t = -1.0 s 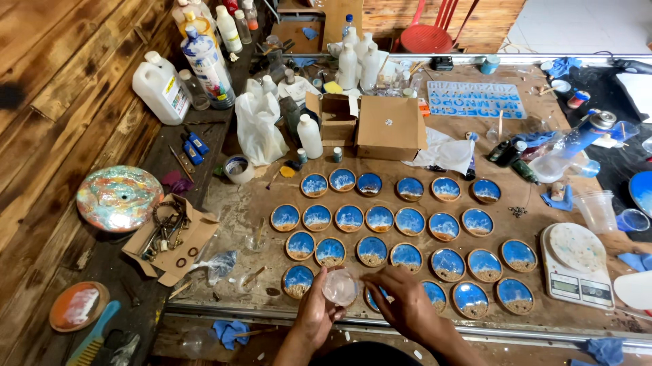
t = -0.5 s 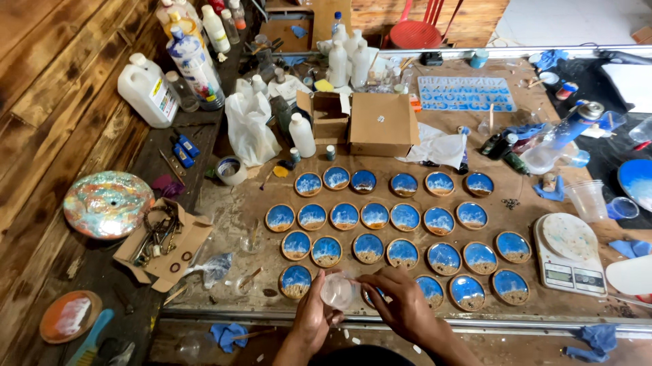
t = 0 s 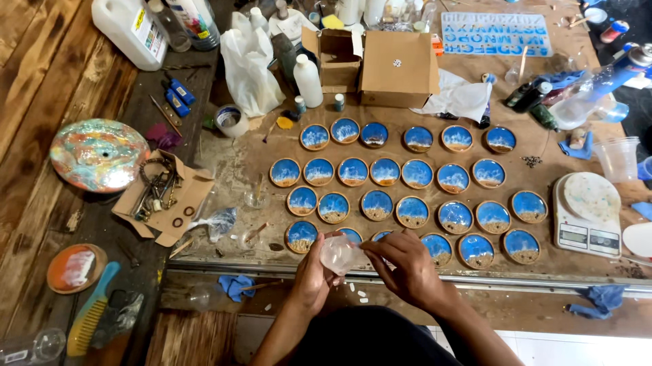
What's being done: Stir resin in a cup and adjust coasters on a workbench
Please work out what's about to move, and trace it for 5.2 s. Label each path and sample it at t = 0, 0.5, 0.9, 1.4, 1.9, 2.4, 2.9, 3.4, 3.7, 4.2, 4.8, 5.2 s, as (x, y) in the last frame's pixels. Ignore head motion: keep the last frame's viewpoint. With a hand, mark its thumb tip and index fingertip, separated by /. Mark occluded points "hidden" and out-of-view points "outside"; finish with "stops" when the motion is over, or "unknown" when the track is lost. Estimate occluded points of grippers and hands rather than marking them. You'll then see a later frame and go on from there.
clear plastic cup of resin: (338, 254) (331, 252) (335, 249) (336, 255) (333, 255) (333, 262) (329, 257) (326, 253) (321, 256) (314, 258) (278, 237) (244, 236)
wooden stir stick: (354, 249) (346, 262) (353, 237) (346, 244) (342, 248) (340, 269) (333, 271) (333, 266) (332, 259) (318, 251) (288, 227) (255, 227)
left hand: (319, 235)/(342, 237) (312, 234)/(336, 234) (312, 232)/(337, 232) (316, 234)/(343, 237) (312, 236)/(341, 239) (311, 239)/(338, 245) (306, 238)/(332, 238) (301, 236)/(328, 233) (299, 238)/(326, 234) (287, 236)/(316, 236) (260, 222)/(283, 222) (230, 220)/(253, 219)
right hand: (365, 260)/(357, 252) (362, 266)/(351, 259) (366, 249)/(359, 243) (355, 253)/(350, 244) (353, 257)/(346, 249) (350, 263)/(342, 263) (349, 271)/(341, 264) (348, 267)/(341, 262) (343, 265)/(334, 259) (325, 256)/(319, 257) (303, 194)/(290, 182) (275, 213)/(266, 205)

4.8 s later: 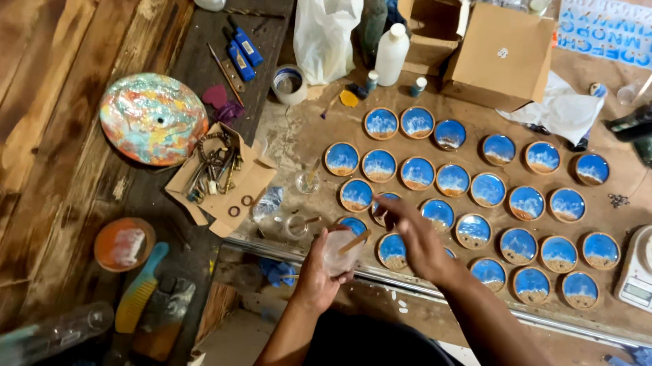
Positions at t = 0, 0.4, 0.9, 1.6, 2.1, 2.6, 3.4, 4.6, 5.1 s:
clear plastic cup of resin: (341, 251) (303, 240) (306, 183) (306, 186) (305, 191) (306, 194) (297, 203) (289, 233) (280, 258)
wooden stir stick: (354, 242) (316, 231) (315, 172) (317, 179) (315, 183) (317, 186) (307, 197) (298, 229) (288, 257)
left hand: (325, 231)/(347, 232) (289, 219)/(312, 220) (292, 168)/(308, 167) (296, 167)/(312, 170) (293, 172)/(310, 174) (295, 176)/(312, 178) (288, 188)/(303, 193) (278, 217)/(294, 223) (271, 242)/(289, 245)
right hand: (393, 225)/(372, 199) (321, 201)/(311, 189) (393, 143)/(371, 141) (346, 222)/(340, 214) (333, 188)/(339, 176) (337, 184)/(343, 172) (359, 177)/(353, 156) (329, 178)/(325, 135) (323, 176)/(330, 141)

